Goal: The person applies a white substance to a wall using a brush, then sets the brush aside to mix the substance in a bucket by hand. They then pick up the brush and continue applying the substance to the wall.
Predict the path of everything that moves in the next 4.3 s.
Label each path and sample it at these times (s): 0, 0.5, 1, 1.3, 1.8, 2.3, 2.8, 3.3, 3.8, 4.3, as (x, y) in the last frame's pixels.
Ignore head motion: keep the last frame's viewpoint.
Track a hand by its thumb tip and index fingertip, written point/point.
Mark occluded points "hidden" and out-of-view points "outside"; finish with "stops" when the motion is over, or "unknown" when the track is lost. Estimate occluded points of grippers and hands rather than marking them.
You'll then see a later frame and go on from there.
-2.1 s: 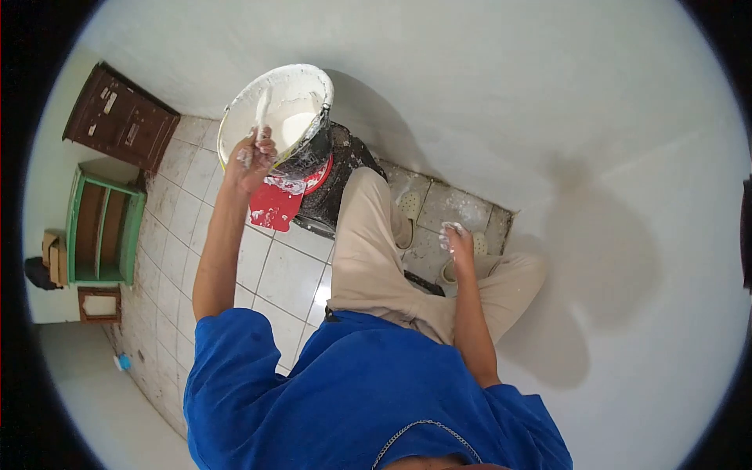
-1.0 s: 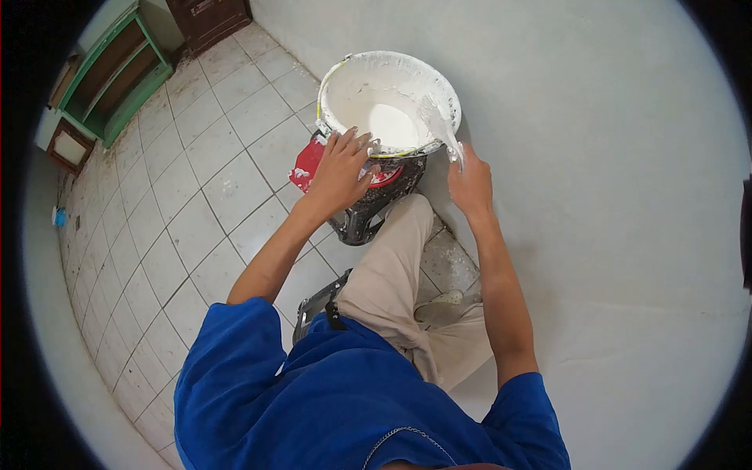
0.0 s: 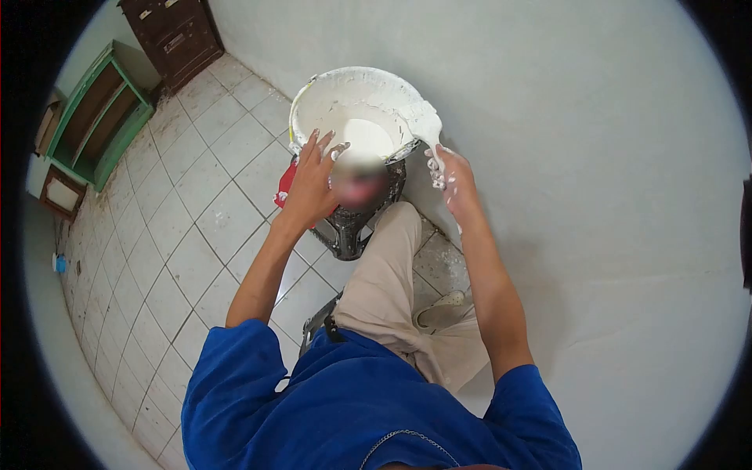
white paint-covered brush: (430, 133) (438, 129) (436, 132) (436, 129) (476, 123) (499, 261) (491, 245) (493, 253) (484, 248) (494, 243)
right hand: (439, 149)/(428, 154) (446, 148)/(447, 149) (445, 153)/(446, 153) (445, 150)/(446, 151) (487, 142)/(471, 140) (496, 271)/(487, 271) (486, 251)/(481, 252) (490, 262)/(486, 262) (477, 254)/(476, 257) (486, 251)/(490, 252)

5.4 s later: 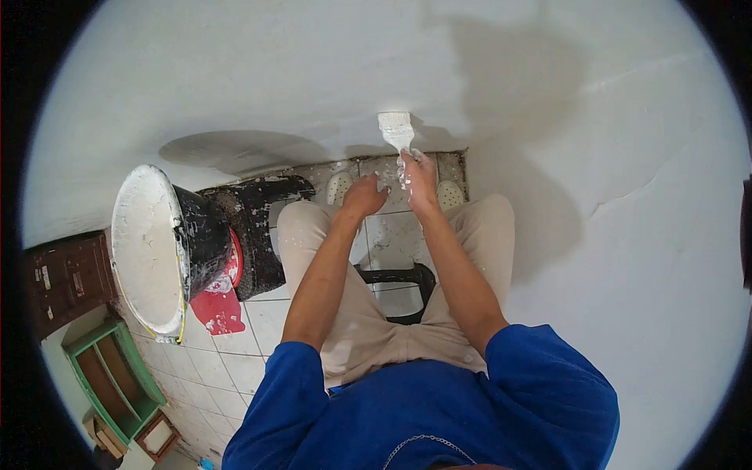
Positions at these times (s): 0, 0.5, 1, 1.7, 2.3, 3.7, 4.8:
white paint-covered brush: (399, 139) (413, 152) (423, 142) (424, 140) (416, 160) (391, 151) (387, 155)
left hand: (387, 191)/(374, 180) (394, 189)/(382, 181) (399, 189)/(386, 179) (407, 187)/(396, 179) (403, 190)/(392, 179) (382, 189)/(369, 180) (372, 188)/(360, 182)
right hand: (404, 152)/(400, 157) (414, 161)/(413, 167) (427, 156)/(424, 158) (428, 149)/(425, 151) (421, 166)/(420, 173) (394, 159)/(394, 166) (391, 163)/(388, 168)

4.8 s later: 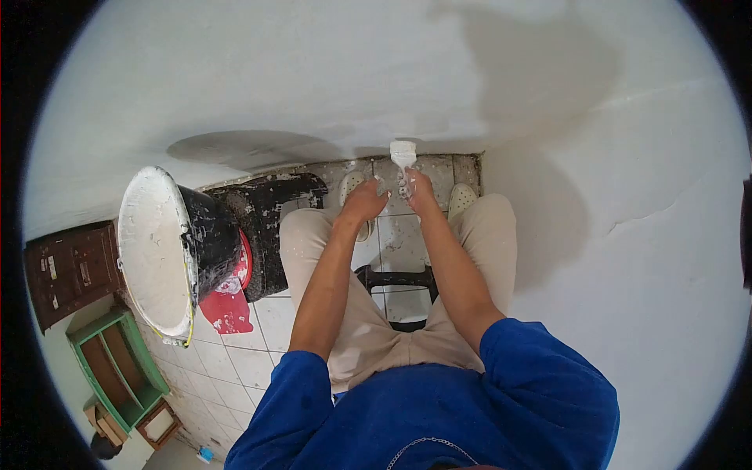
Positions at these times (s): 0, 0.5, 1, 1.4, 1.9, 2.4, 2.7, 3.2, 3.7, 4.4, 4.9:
white paint-covered brush: (403, 159) (402, 147) (403, 166) (391, 159) (395, 159) (391, 151) (391, 142) (391, 166) (392, 143) (375, 158) (376, 142)
left hand: (387, 193)/(374, 185) (387, 192)/(375, 185) (388, 195)/(376, 187) (384, 191)/(374, 186) (386, 193)/(375, 185) (385, 192)/(373, 186) (387, 191)/(374, 184) (383, 193)/(372, 185) (390, 183)/(372, 175) (377, 182)/(381, 186) (359, 163)/(372, 163)
right hand: (407, 168)/(403, 172) (408, 154)/(402, 160) (411, 168)/(402, 174) (400, 164)/(392, 170) (403, 166)/(395, 168) (399, 156)/(391, 161) (403, 152)/(391, 157) (396, 179)/(398, 182) (391, 153)/(391, 155) (380, 166)/(373, 173) (379, 155)/(371, 161)

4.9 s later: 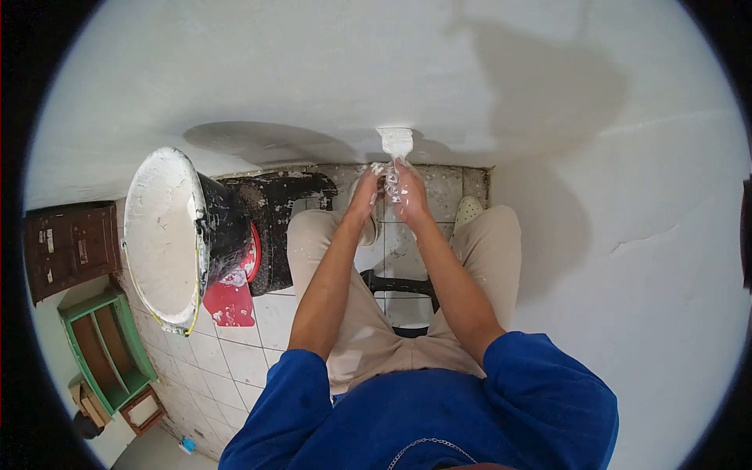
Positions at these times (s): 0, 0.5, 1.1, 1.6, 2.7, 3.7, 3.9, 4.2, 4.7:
white paint-covered brush: (397, 148) (385, 164) (388, 151) (387, 163) (385, 153) (399, 153) (402, 150) (396, 148) (376, 165)
left hand: (379, 167)/(391, 168) (385, 174)/(392, 180) (385, 171)/(394, 175) (391, 175)/(397, 181) (387, 167)/(395, 170) (401, 167)/(407, 171) (407, 168)/(410, 171) (397, 185)/(399, 177) (381, 176)/(387, 181)
right hand: (399, 161)/(391, 165) (386, 174)/(379, 178) (391, 164)/(380, 172) (387, 176)/(380, 176) (386, 165)/(381, 169) (399, 166)/(394, 169) (401, 162)/(395, 168) (394, 168)/(385, 177) (376, 178)/(371, 181)

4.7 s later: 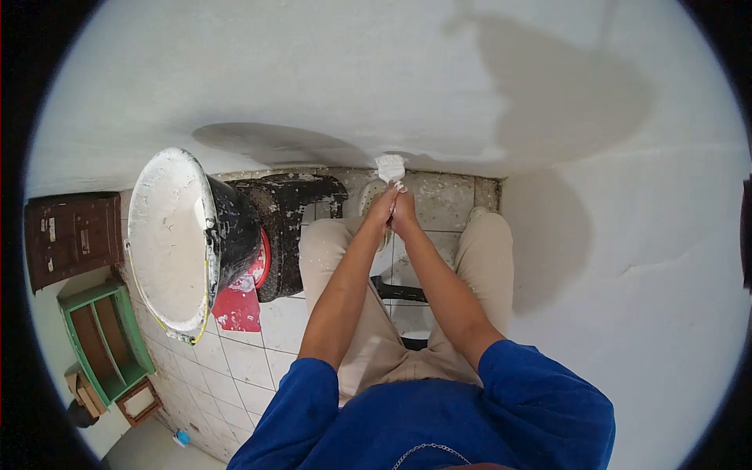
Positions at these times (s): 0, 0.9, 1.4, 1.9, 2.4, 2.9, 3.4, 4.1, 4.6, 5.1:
white paint-covered brush: (392, 174) (395, 176) (388, 166) (387, 159) (397, 176) (379, 159) (396, 186) (414, 159) (395, 182) (385, 161)
left hand: (398, 186)/(402, 191) (402, 188)/(405, 191) (394, 177)/(401, 181) (384, 190)/(390, 184) (400, 185)/(406, 191) (381, 172)/(389, 172) (403, 198)/(408, 203) (418, 184)/(419, 181) (399, 193)/(405, 198) (386, 176)/(394, 177)
right hand: (392, 187)/(386, 190) (395, 184)/(389, 190) (391, 177)/(386, 181) (386, 183)/(376, 184) (395, 188)/(388, 191) (380, 173)/(372, 179) (396, 203)/(390, 203) (411, 176)/(402, 179) (396, 194)/(387, 198) (384, 176)/(378, 181)

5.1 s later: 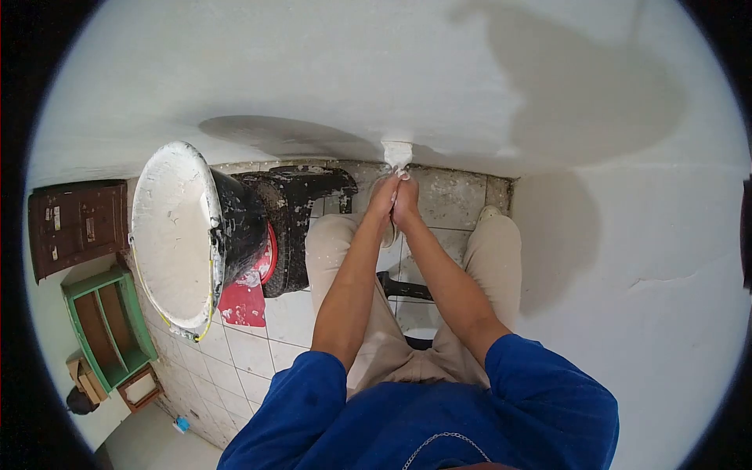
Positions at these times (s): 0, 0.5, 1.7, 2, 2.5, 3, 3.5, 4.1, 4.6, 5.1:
white paint-covered brush: (398, 159) (393, 173) (451, 175) (466, 163) (514, 190) (505, 180) (535, 185) (496, 170) (519, 200) (484, 171)
left hand: (399, 175)/(407, 175) (395, 198)/(401, 198) (452, 185)/(457, 192) (468, 180)/(471, 183) (517, 208)/(515, 213) (511, 189)/(510, 194) (526, 207)/(523, 205) (476, 176)/(477, 175) (473, 183)/(471, 179) (472, 179)/(470, 177)
right hand: (396, 173)/(390, 178) (391, 191)/(383, 196) (447, 188)/(440, 190) (458, 179)/(451, 180) (507, 205)/(502, 205) (499, 188)/(494, 189) (534, 199)/(523, 200) (496, 176)/(491, 180) (520, 203)/(514, 207) (484, 175)/(478, 180)

